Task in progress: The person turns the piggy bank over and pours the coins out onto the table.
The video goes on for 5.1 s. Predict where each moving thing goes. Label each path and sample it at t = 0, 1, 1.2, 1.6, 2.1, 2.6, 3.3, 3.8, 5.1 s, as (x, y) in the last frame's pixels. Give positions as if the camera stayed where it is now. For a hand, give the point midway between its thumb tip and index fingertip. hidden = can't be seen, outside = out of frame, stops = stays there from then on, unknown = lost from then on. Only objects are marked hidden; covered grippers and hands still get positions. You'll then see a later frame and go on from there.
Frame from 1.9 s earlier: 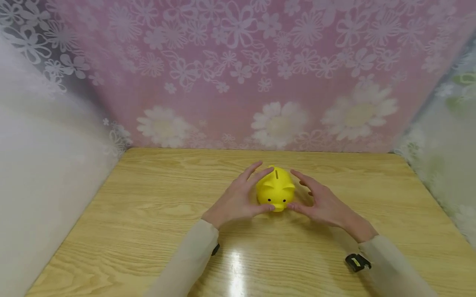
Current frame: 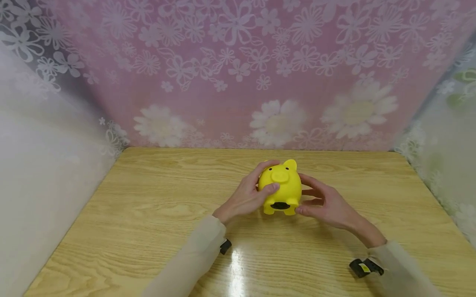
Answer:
round black piggy bank plug: (280, 205) (286, 198) (284, 193) (281, 195) (282, 192) (279, 194) (278, 190) stops
left hand: (284, 173) (285, 189) (282, 187) (282, 188) (283, 189) (285, 192) (284, 190) stops
right hand: (300, 190) (302, 183) (301, 185) (298, 189) (296, 189) (293, 190) (294, 187) (287, 188) (283, 190)

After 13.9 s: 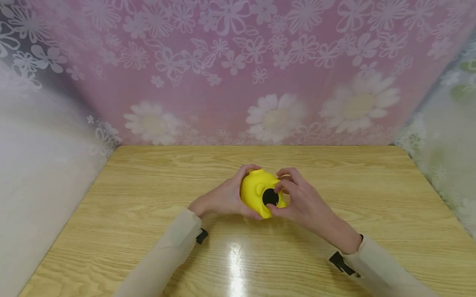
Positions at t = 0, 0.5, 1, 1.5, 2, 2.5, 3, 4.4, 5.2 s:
left hand: (266, 190) (269, 182) (267, 176) (269, 171) (274, 170) (273, 171) (271, 168) (272, 169) (268, 169)

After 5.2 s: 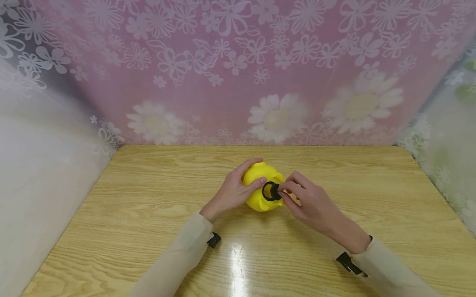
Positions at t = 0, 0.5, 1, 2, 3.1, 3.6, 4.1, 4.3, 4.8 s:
yellow piggy bank: (263, 186) (260, 187) (257, 186) (263, 190) (269, 192) (270, 194) (271, 196) (272, 197) (277, 186)
round black piggy bank plug: (276, 192) (295, 193) (317, 201) (345, 214) hidden (347, 214) stops
left hand: (270, 169) (266, 169) (263, 168) (270, 171) (275, 174) (279, 178) (280, 180) (281, 182) (271, 169)
right hand: (285, 195) (303, 197) (324, 205) (352, 216) (306, 188) (292, 182) (288, 184) (286, 187) (296, 175)

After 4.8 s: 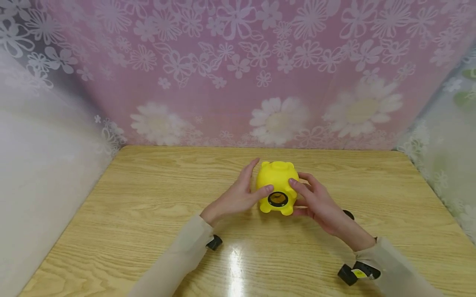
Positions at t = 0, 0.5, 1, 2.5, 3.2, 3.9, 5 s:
left hand: (272, 171) (272, 173) (274, 173) (276, 180) (277, 184) (274, 182) (268, 183)
right hand: (296, 177) (293, 181) (294, 180) (286, 180) (286, 186) (285, 183) (282, 186)

